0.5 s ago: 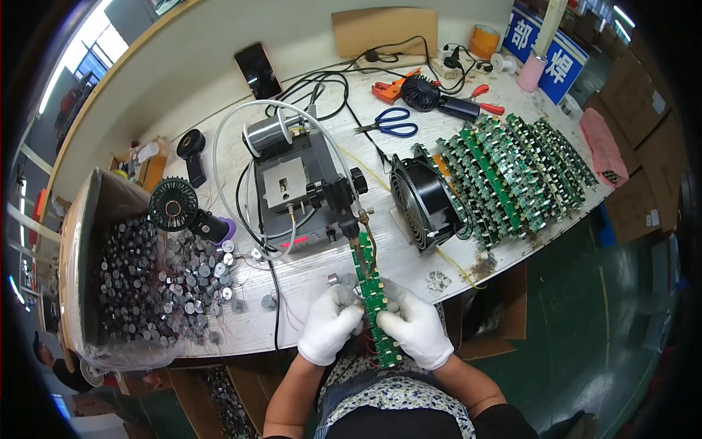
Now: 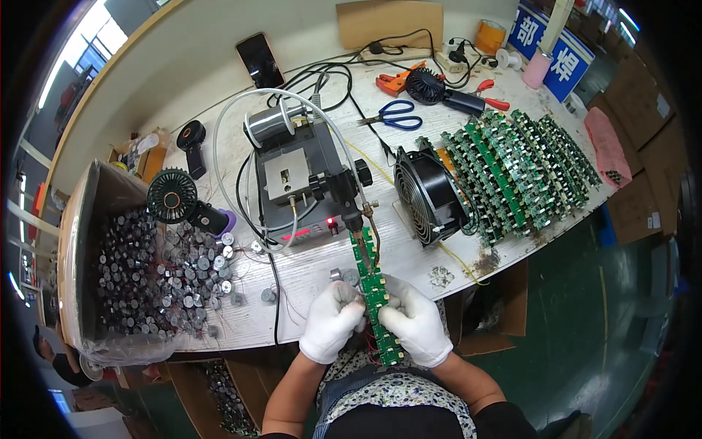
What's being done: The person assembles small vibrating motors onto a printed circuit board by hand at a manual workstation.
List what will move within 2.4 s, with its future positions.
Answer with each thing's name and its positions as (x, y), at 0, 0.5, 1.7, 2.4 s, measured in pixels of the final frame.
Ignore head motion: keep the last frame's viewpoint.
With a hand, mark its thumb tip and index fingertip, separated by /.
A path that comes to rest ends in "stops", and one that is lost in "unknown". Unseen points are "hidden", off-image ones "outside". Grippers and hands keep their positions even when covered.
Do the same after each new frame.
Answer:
left hand: (359, 304)/(358, 304) (343, 308)/(344, 302) (366, 346)/(330, 299) (365, 343)/(353, 303)
right hand: (382, 310)/(378, 278) (385, 312)/(383, 276) (375, 331)/(373, 308) (382, 318)/(380, 310)

